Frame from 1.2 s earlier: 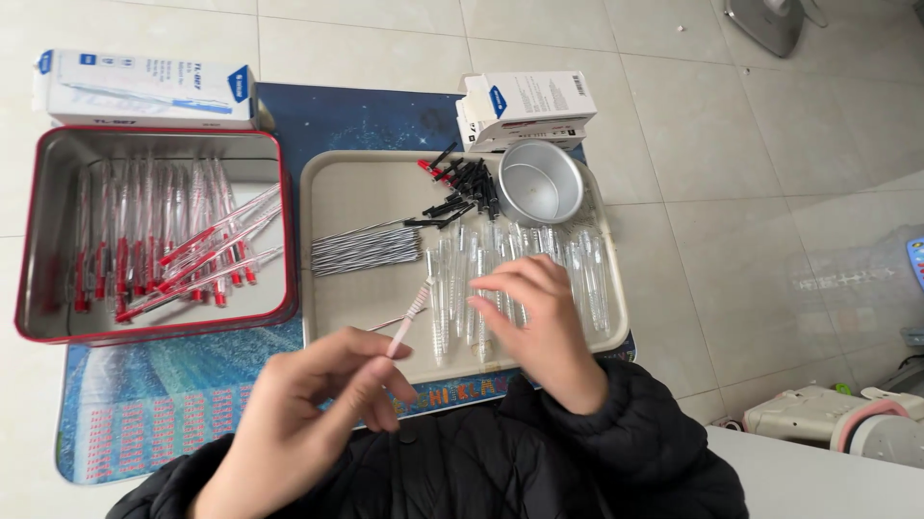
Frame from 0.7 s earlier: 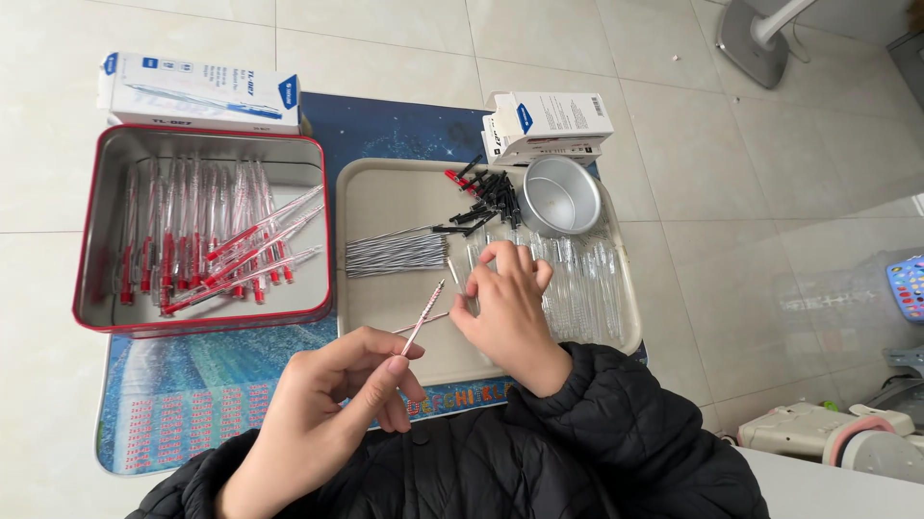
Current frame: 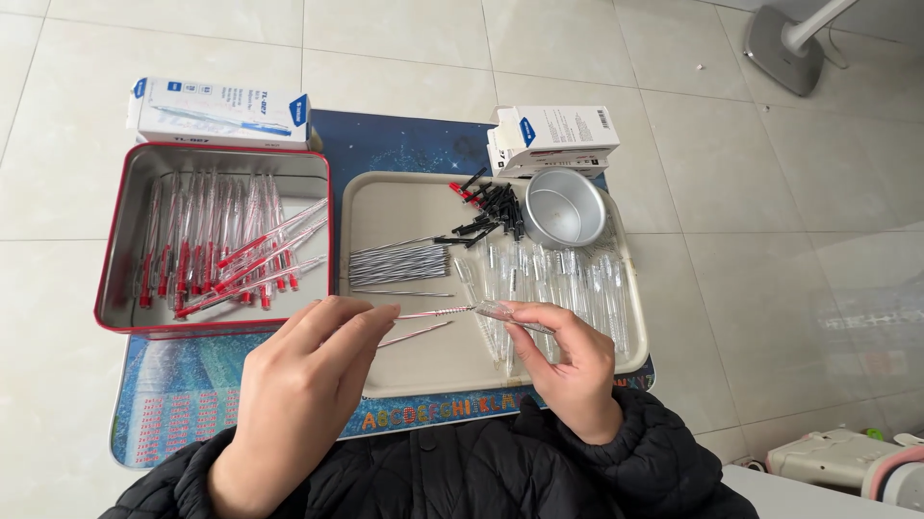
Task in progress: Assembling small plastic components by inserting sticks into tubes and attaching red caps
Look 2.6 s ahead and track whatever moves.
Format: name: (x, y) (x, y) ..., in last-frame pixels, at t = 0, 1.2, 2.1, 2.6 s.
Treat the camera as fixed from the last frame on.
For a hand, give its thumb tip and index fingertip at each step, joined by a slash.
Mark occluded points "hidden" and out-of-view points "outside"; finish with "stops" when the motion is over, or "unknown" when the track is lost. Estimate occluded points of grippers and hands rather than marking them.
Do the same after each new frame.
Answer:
clear plastic pen tube: (515, 319) (608, 312) (586, 311) (528, 331)
red pen cap: (459, 190) hidden (402, 207) (461, 266)
left hand: (376, 323)/(392, 313) (518, 185)/(526, 188) (362, 201)/(374, 211) (447, 292)/(463, 267)
right hand: (511, 327)/(516, 317) (600, 325)/(616, 311) (585, 322)/(598, 315) (531, 334)/(545, 316)

